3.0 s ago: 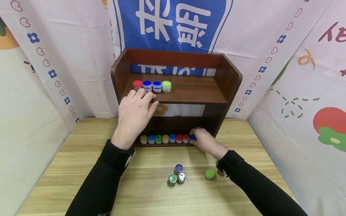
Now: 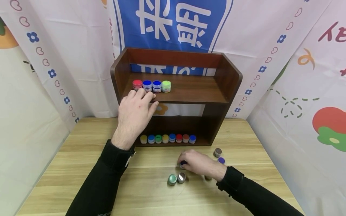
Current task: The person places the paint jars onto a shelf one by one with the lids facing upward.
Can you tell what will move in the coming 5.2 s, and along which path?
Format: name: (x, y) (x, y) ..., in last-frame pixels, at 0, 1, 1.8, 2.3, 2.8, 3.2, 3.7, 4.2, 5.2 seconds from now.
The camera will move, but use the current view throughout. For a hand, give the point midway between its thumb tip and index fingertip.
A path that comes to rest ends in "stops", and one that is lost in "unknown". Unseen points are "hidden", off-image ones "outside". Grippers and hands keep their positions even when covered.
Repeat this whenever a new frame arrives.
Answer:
purple-lidded paint jar: (183, 164) (192, 153) (200, 140) stops
right hand: (175, 165) (185, 153) (193, 140) (193, 138) (191, 138) (187, 145) (180, 155) (175, 169) (176, 179)

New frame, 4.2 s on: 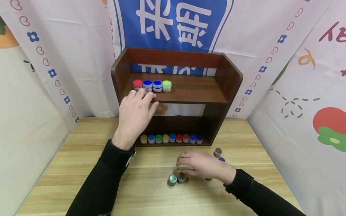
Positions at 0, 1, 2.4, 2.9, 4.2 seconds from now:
brown-lidded paint jar: (182, 177) (182, 177) (184, 159) (185, 144) (187, 103)
right hand: (175, 169) (176, 178) (178, 161) (179, 145) (182, 102)

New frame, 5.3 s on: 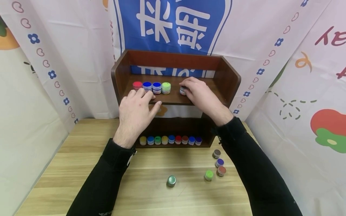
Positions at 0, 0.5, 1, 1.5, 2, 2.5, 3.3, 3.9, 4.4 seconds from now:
dark green-lidded paint jar: (171, 181) (171, 181) (171, 181) (171, 181) (171, 181) (171, 181) (171, 181) (171, 180) (171, 170)
right hand: (177, 88) (179, 93) (174, 112) (168, 135) (165, 152) (163, 165) (164, 181) (164, 182) (164, 170)

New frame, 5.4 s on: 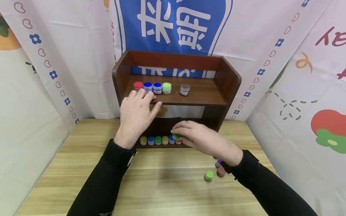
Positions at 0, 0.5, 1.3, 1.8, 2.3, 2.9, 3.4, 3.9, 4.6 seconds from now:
dark green-lidded paint jar: (176, 136) (181, 117) (190, 93) (196, 84) (194, 87) (193, 91) stops
right hand: (171, 137) (176, 117) (185, 93) (190, 84) (189, 86) (187, 90) (189, 92) (194, 106) (199, 123)

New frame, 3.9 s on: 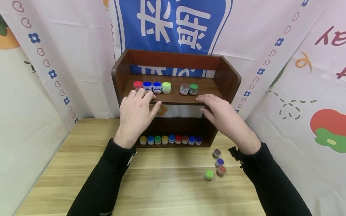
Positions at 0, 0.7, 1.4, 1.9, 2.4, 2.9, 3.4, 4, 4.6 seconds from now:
dark brown-lidded paint jar: (216, 154) (216, 154) (216, 154) (216, 154) (216, 154) (217, 153) (218, 152) (217, 148) (215, 138)
right hand: (193, 105) (199, 122) (206, 136) (209, 144) (210, 150) (209, 154) (209, 152) (209, 147) (208, 136)

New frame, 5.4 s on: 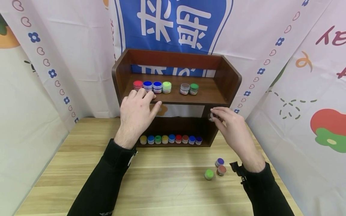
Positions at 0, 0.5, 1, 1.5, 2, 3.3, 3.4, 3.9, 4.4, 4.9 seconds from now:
dark brown-lidded paint jar: (212, 116) (210, 104) (205, 94) (204, 90) stops
right hand: (207, 115) (205, 101) (201, 91) (198, 86) (195, 87) (202, 100) (202, 101) (203, 114) (204, 126) (207, 138)

